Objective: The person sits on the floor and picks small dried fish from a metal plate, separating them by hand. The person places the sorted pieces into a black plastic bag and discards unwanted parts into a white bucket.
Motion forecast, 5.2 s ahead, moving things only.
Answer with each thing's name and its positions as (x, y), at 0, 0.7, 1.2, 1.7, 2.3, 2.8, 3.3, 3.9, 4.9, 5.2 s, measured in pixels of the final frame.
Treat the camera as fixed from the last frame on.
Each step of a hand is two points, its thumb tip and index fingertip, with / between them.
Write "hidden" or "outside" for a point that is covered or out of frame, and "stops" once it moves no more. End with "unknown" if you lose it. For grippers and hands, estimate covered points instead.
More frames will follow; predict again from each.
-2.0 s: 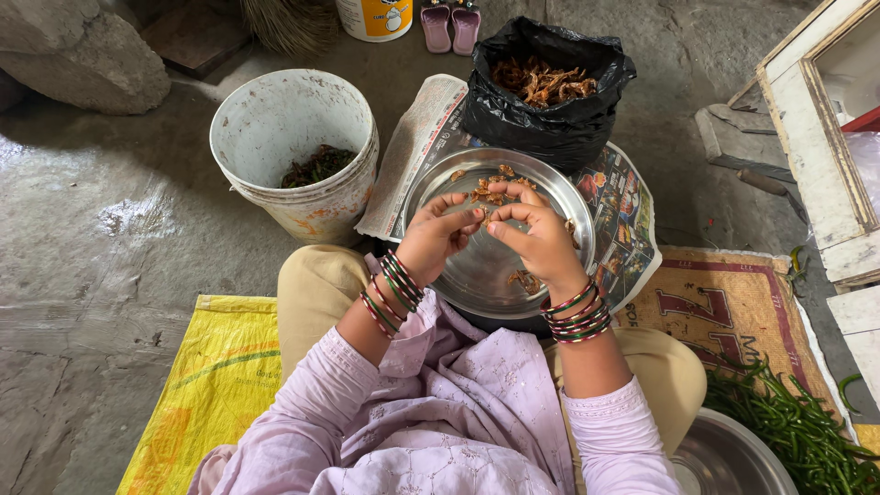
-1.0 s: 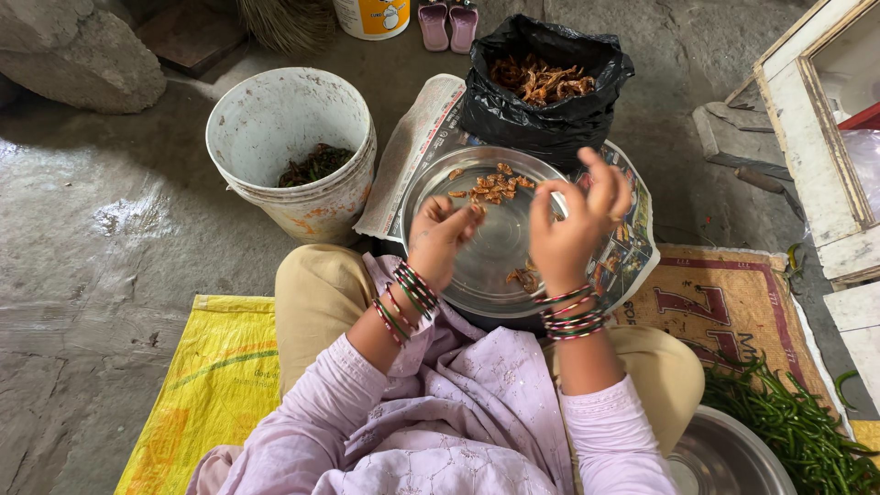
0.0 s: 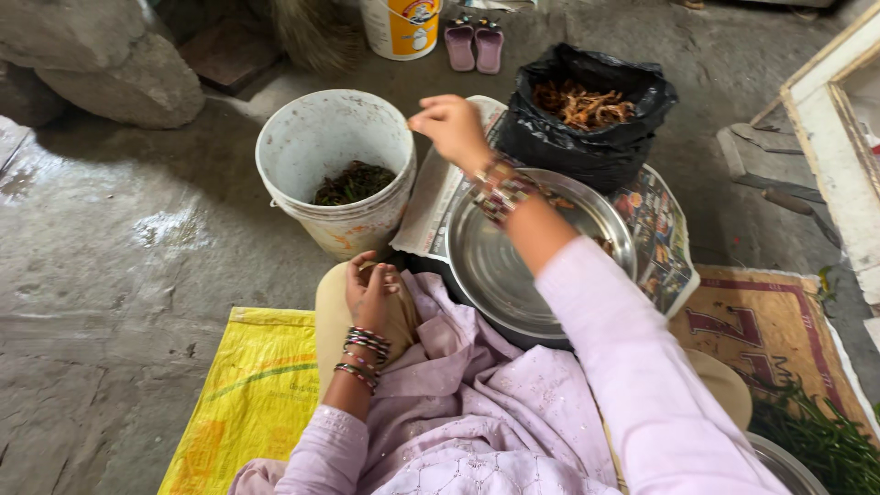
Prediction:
newspaper sheet: (656, 241) (656, 241) (656, 241) (664, 244) (664, 241) (658, 227) (668, 226) stops
large black pot: (520, 340) (520, 340) (520, 340) (523, 342) (529, 342) (528, 331) (541, 336) stops
small dried fish: hidden hidden hidden hidden hidden hidden hidden hidden (557, 263) (556, 243)
left hand: (380, 266)/(371, 254) (382, 283)/(379, 273) (420, 274)/(431, 275) (435, 256)/(448, 256) (441, 249)/(453, 247) (419, 240)/(425, 248) (321, 207)/(345, 210) (334, 278)/(343, 266) (464, 274)/(472, 263) (532, 245)/(533, 235)
right hand: (412, 117)/(411, 117) (439, 151)/(444, 118) (653, 287)/(665, 286) (646, 277)/(670, 276) (641, 272)/(671, 274) (645, 269)/(673, 268) (650, 282)/(667, 272) (685, 283)/(717, 260) (567, 269)/(572, 268) (569, 240)/(563, 239)

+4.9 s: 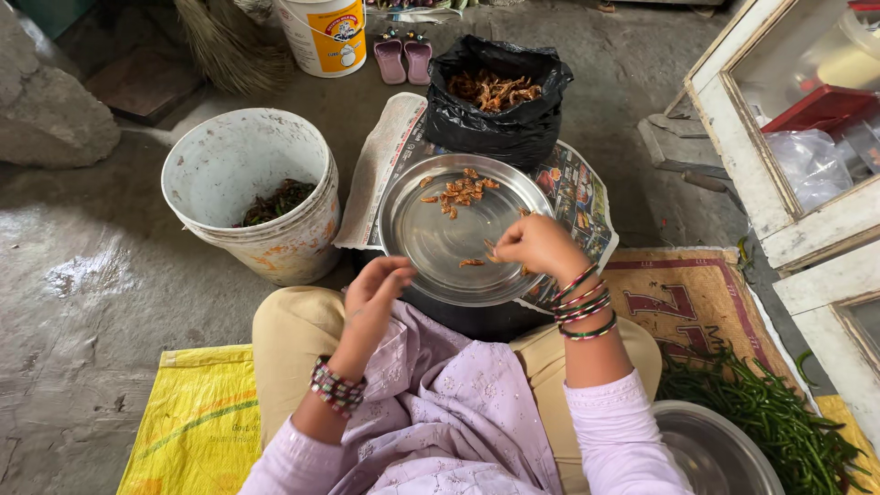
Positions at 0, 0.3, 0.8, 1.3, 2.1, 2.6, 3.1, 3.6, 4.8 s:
small dried fish: (491, 252) (484, 232) (482, 224) (481, 229) (483, 232) (464, 221) (483, 237) stops
left hand: (399, 271)/(407, 260) (461, 235)/(463, 227) (471, 230)/(475, 232) (473, 235)/(473, 227) (477, 236)/(486, 240) (464, 226)/(459, 224) (478, 242)/(474, 237) (482, 252)/(480, 246) (476, 245)/(477, 242)
right hand: (500, 256)/(506, 255) (495, 227)/(491, 227) (500, 230)/(492, 219) (498, 240)/(493, 233) (501, 234)/(488, 230) (492, 229)/(500, 226) (499, 237)/(490, 233) (492, 243)/(488, 243) (497, 246)/(495, 246)

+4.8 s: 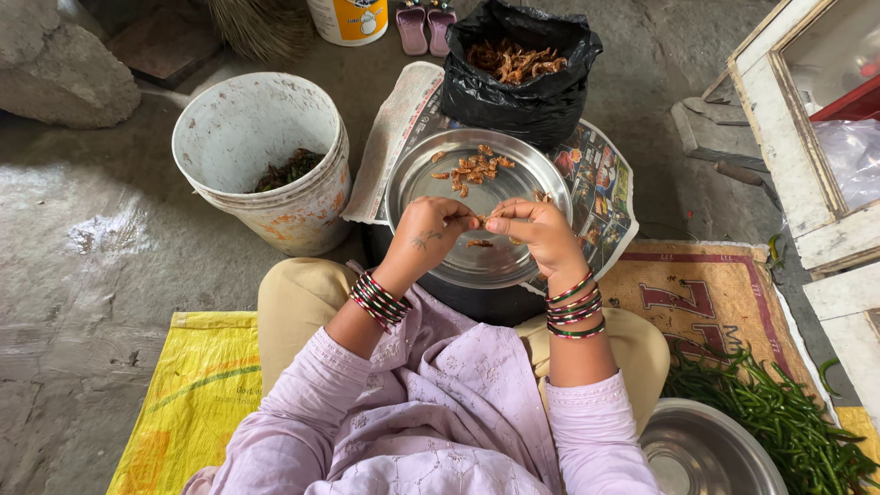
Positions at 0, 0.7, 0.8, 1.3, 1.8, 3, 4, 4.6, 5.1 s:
left hand: (470, 223)/(472, 219) (473, 225)/(476, 221) (469, 224)/(475, 222) (478, 218)/(478, 219) (478, 214)/(480, 214) (497, 211)/(496, 207) (371, 161)/(370, 156) (229, 164)/(199, 153) (264, 180)/(282, 200)
right hand: (493, 225)/(492, 225) (492, 225)/(486, 224) (494, 225)/(486, 225) (498, 218)/(487, 217) (509, 215)/(502, 215) (567, 194)/(561, 194) (534, 192)/(526, 194) (281, 102)/(293, 114) (272, 101)/(278, 93)

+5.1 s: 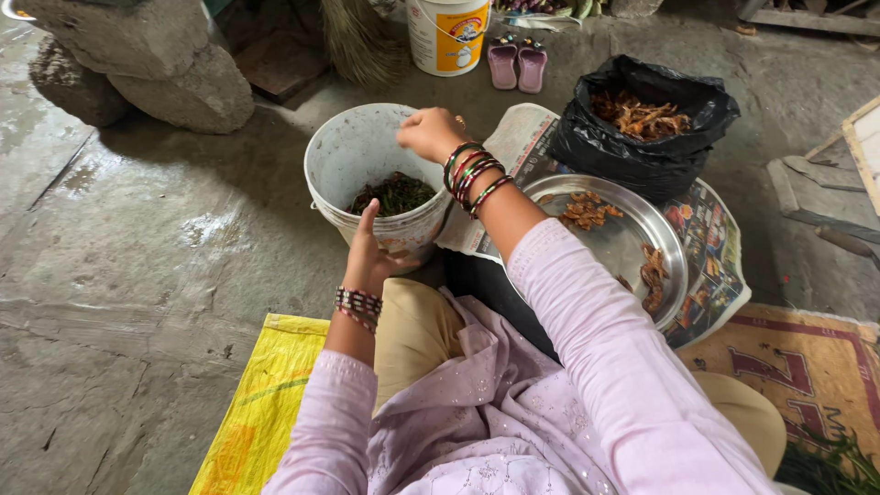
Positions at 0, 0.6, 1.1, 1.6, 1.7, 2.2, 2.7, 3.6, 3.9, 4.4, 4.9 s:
white plastic bucket: (380, 184) (354, 166) (598, 195) outside outside outside outside stops
small dried fish: (623, 283) (623, 283) (623, 283) (623, 283) (623, 283) (623, 283) (623, 283) (634, 305) (650, 301) (648, 296) (643, 293)
left hand: (374, 207)/(378, 223) (332, 192)/(340, 195) unknown
right hand: (400, 136)/(404, 128) (854, 315)/(858, 297) outside outside outside outside (794, 363)/(792, 347) (609, 297)/(609, 295) (624, 293)/(621, 293) (623, 289)/(619, 288) (617, 285)/(617, 286)

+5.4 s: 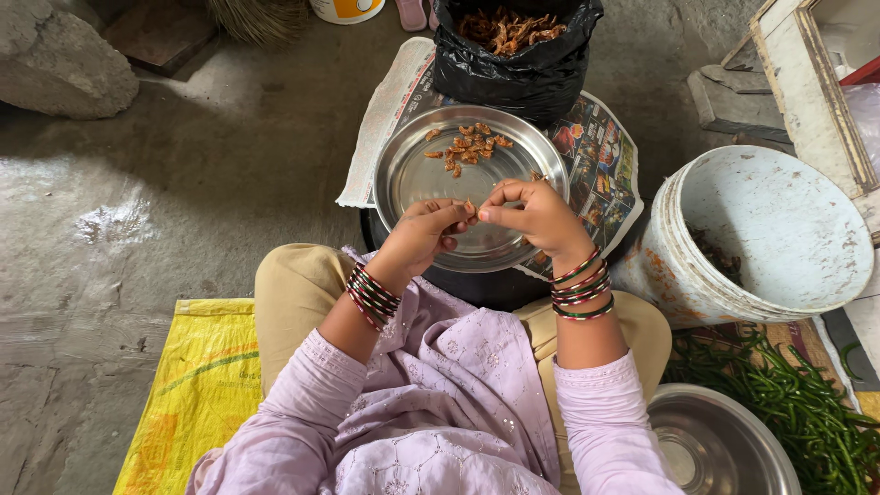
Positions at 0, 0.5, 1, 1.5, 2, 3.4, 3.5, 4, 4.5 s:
left hand: (464, 207)/(473, 214) (475, 220)/(470, 215) (476, 224)/(472, 219) (472, 213)/(467, 209) (479, 208)/(472, 206) (505, 220)/(521, 206) (508, 222)/(519, 217) (513, 180)/(519, 182) (501, 182)/(509, 184)
right hand: (485, 215)/(486, 216) (484, 211)/(484, 203) (485, 224)/(487, 221) (490, 208)/(487, 207) (491, 204)/(493, 203) (802, 232)/(819, 223) (806, 237)/(828, 223) (596, 172)/(597, 165) (523, 190)/(523, 190)

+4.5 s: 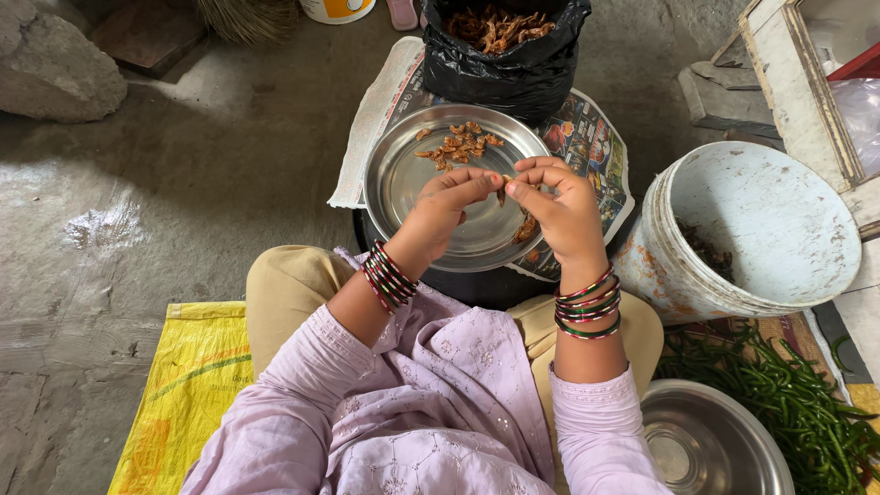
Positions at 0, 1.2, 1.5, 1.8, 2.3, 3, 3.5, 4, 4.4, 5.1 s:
small dried fish: (502, 190) (500, 174) (492, 173) (498, 180) (498, 194) (495, 191) (499, 197) (496, 194) (466, 160) hidden
left hand: (491, 180)/(499, 183) (491, 180)/(486, 181) (480, 180)/(489, 183) (483, 187)/(484, 187) (484, 195)/(493, 201) (485, 196)/(480, 192) (491, 201)/(485, 200) (487, 195)/(491, 199) (460, 162)/(466, 165) (528, 226)/(511, 219)
right hand: (512, 188)/(512, 187) (505, 186)/(506, 184) (517, 180)/(511, 177) (515, 184)/(509, 182) (509, 198)/(509, 192) (511, 200)/(500, 196) (507, 201)/(495, 201) (519, 189)/(508, 189) (730, 163)/(734, 160) (796, 242)/(807, 239)

